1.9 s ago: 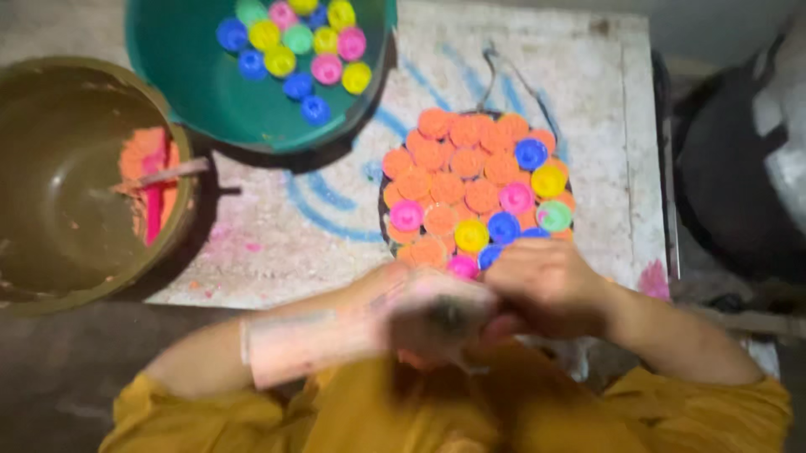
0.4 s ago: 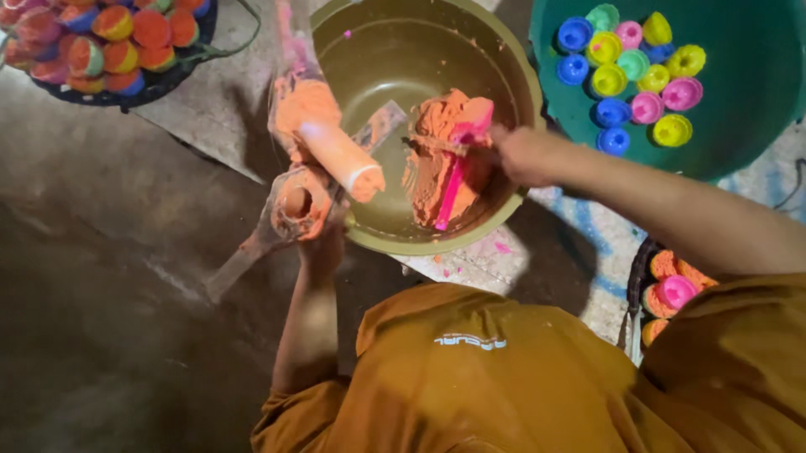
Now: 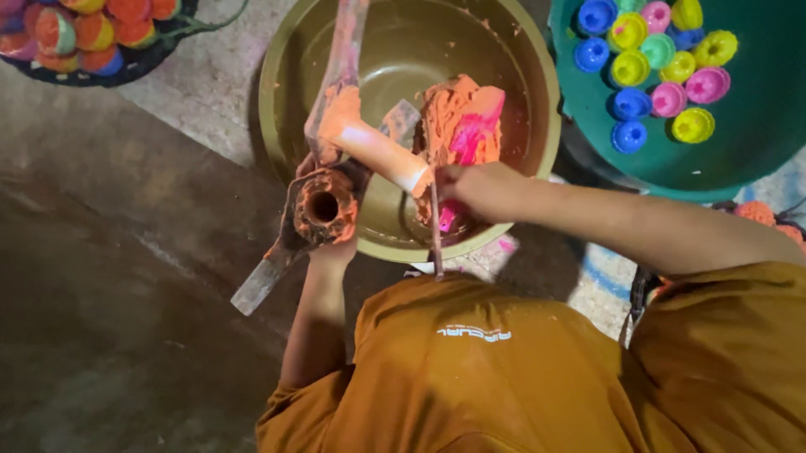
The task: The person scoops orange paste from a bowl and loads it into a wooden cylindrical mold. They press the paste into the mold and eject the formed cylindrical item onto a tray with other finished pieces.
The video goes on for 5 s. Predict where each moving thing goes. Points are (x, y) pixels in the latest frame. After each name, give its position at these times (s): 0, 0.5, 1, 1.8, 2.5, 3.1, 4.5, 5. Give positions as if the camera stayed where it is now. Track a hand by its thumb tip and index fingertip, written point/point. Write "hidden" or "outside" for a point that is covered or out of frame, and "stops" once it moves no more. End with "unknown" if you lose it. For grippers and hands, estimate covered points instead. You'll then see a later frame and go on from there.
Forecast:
wooden dough press with brass cylinder: (330, 176) (335, 181) (333, 177) (316, 159) (310, 153) (325, 147) (355, 162) (358, 139)
flat wooden stick: (436, 226) (436, 226) (436, 226) (477, 120) (498, 152) (468, 150) (588, 224) (501, 184)
pink plastic spatula: (458, 170) (520, 34) (478, 39) (476, 25) stops
left hand: (314, 182)/(321, 157) (341, 178)/(350, 159) (343, 176)/(323, 151) (312, 160)/(308, 123) (327, 153)/(314, 117) (347, 155)/(324, 123) (363, 180)/(396, 148) (394, 137)/(366, 93)
right hand: (455, 205)/(443, 196) outside/(544, 11) (483, 7)/outside (484, 143)/(463, 134) (496, 180)/(454, 166) (449, 173)/(424, 162) (575, 202)/(546, 168) (497, 189)/(482, 167)

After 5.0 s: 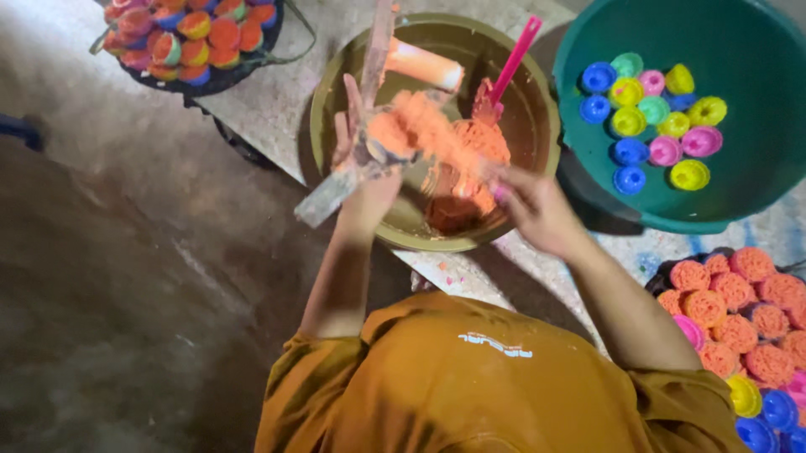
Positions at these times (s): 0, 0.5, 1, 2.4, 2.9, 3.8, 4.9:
wooden dough press with brass cylinder: (375, 132) (394, 144) (421, 176) (426, 167) (413, 183) (381, 119) (475, 170)
flat wooden stick: (485, 170) (500, 171) (561, 202) (530, 198) (579, 179) (447, 205) (609, 192)
left hand: (406, 135)/(385, 95) (395, 138)/(364, 90) (435, 205)/(431, 172) (415, 164)/(421, 131) (409, 171)/(403, 129) (393, 133)/(371, 94) (467, 228)/(480, 205)
right hand: (492, 191)/(481, 171) (517, 187)/(506, 174) (525, 221)/(521, 204) (468, 206)/(473, 196) (536, 202)/(526, 187) (478, 220)/(464, 198) (523, 190)/(528, 149)

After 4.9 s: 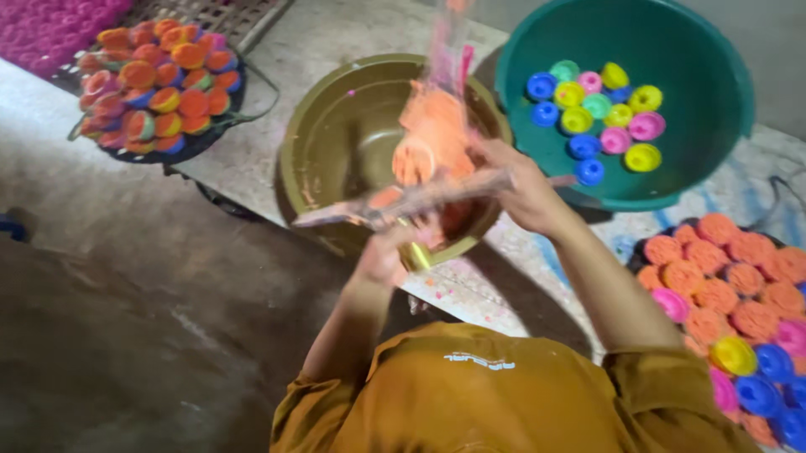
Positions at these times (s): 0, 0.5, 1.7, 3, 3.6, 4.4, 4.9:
wooden dough press with brass cylinder: (416, 176) (627, 316) (798, 337) (671, 285) (659, 281) (668, 273) (684, 277)
left hand: (422, 231)/(430, 207) (605, 326)/(606, 290) (586, 297)/(586, 288) (591, 206)/(610, 206) (584, 193)/(600, 204) (604, 183)/(618, 195) (603, 217)/(620, 242)
right hand: (462, 183)/(459, 146) (736, 378)/(721, 352) outside/(747, 361) (724, 331)/(704, 372) (698, 321)/(675, 347) (715, 308)/(707, 348) (735, 316)/(706, 344)

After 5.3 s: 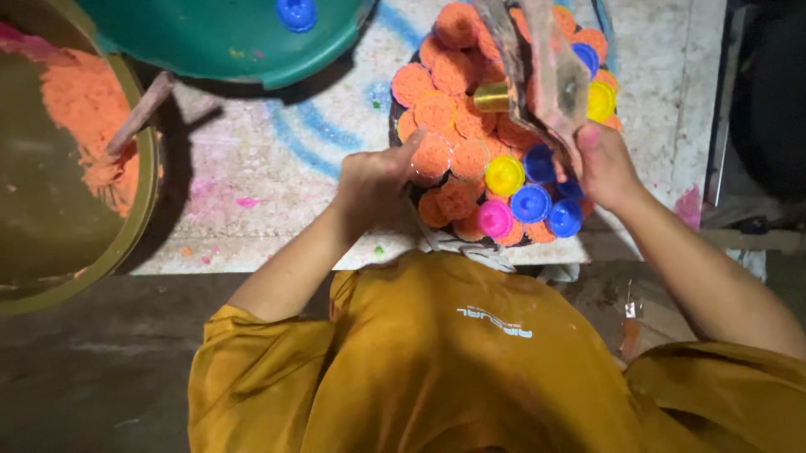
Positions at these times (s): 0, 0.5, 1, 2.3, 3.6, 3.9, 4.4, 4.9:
wooden dough press with brass cylinder: (544, 82) (556, 121) (542, 115) (606, 100) outside outside (23, 258) outside
flat wooden stick: (139, 116) (139, 116) (139, 116) (139, 116) (139, 116) (139, 116) (125, 96) (128, 123)
left hand: (422, 164)/(421, 118) (439, 26)/(482, 50) (439, 34)/(465, 59) (463, 180)/(478, 122) (31, 332)/(38, 295) (11, 298)/(15, 276) (69, 251)/(34, 244) (25, 256)/outside
right hand: (588, 128)/(553, 151) (608, 132)/(604, 193) (580, 137)/(588, 166) (637, 162)/(590, 155) (123, 334)/(136, 272) outside (108, 136)/(72, 116) (109, 180)/(120, 176)

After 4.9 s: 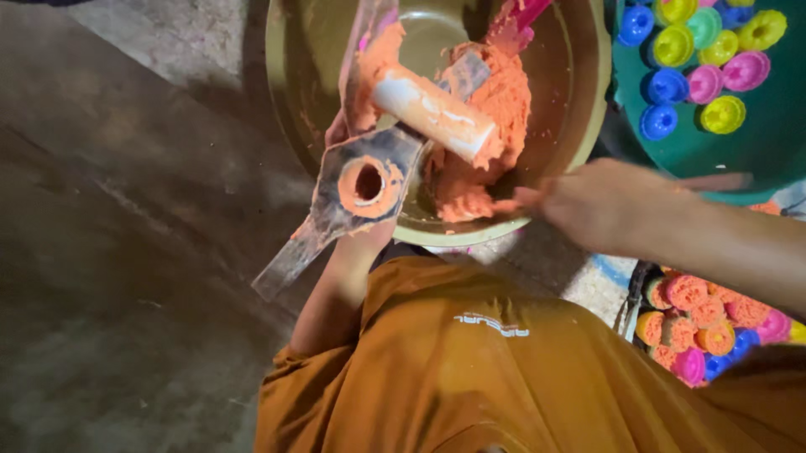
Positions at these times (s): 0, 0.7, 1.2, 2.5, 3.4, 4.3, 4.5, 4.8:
wooden dough press with brass cylinder: (373, 154) (475, 169) (485, 169) (447, 172) (471, 160) (426, 107) (396, 60) (376, 37)
flat wooden stick: (611, 193) (661, 188) (651, 219) (702, 231) (637, 223) (511, 141) (488, 177) (614, 183)
left hand: (400, 173)/(396, 155) (502, 208)/(499, 142) (471, 163)/(496, 123) (461, 171)/(443, 116) (497, 191)/(480, 125) (426, 109)/(398, 47) (420, 93)/(386, 25) (403, 101)/(395, 77)
right hand: (559, 209)/(540, 200) (565, 207)/(572, 205) (556, 223)/(560, 210) (624, 236)/(630, 226) (557, 201)/(556, 182) (525, 175)/(515, 137) (509, 205)/(495, 173) (557, 176)/(563, 152)

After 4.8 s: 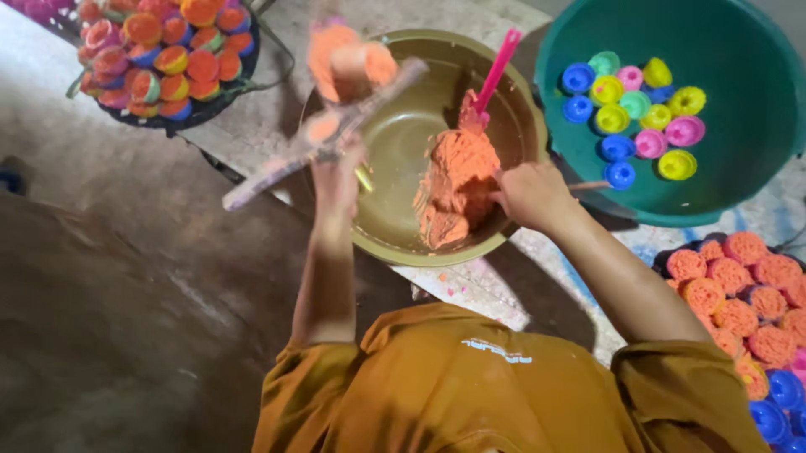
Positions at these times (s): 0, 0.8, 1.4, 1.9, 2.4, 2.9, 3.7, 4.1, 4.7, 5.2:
wooden dough press with brass cylinder: (334, 111) (683, 369) (780, 429) outside (760, 451) (744, 432) (731, 413) (734, 410) (743, 412) (776, 441)
flat wooden stick: (542, 190) (521, 159) stops
left hand: (361, 151)/(353, 136) (631, 374)/(661, 343) (712, 367)/(748, 347) (628, 389)/(627, 386) (744, 323)/(776, 347) (728, 310)/(759, 323) (712, 296)/(737, 314) (718, 289)/(737, 308) (727, 286)/(771, 325) (637, 383)/(673, 357)
right hand: (492, 190)/(495, 172) (757, 413)/(795, 386) outside outside outside outside outside outside outside outside

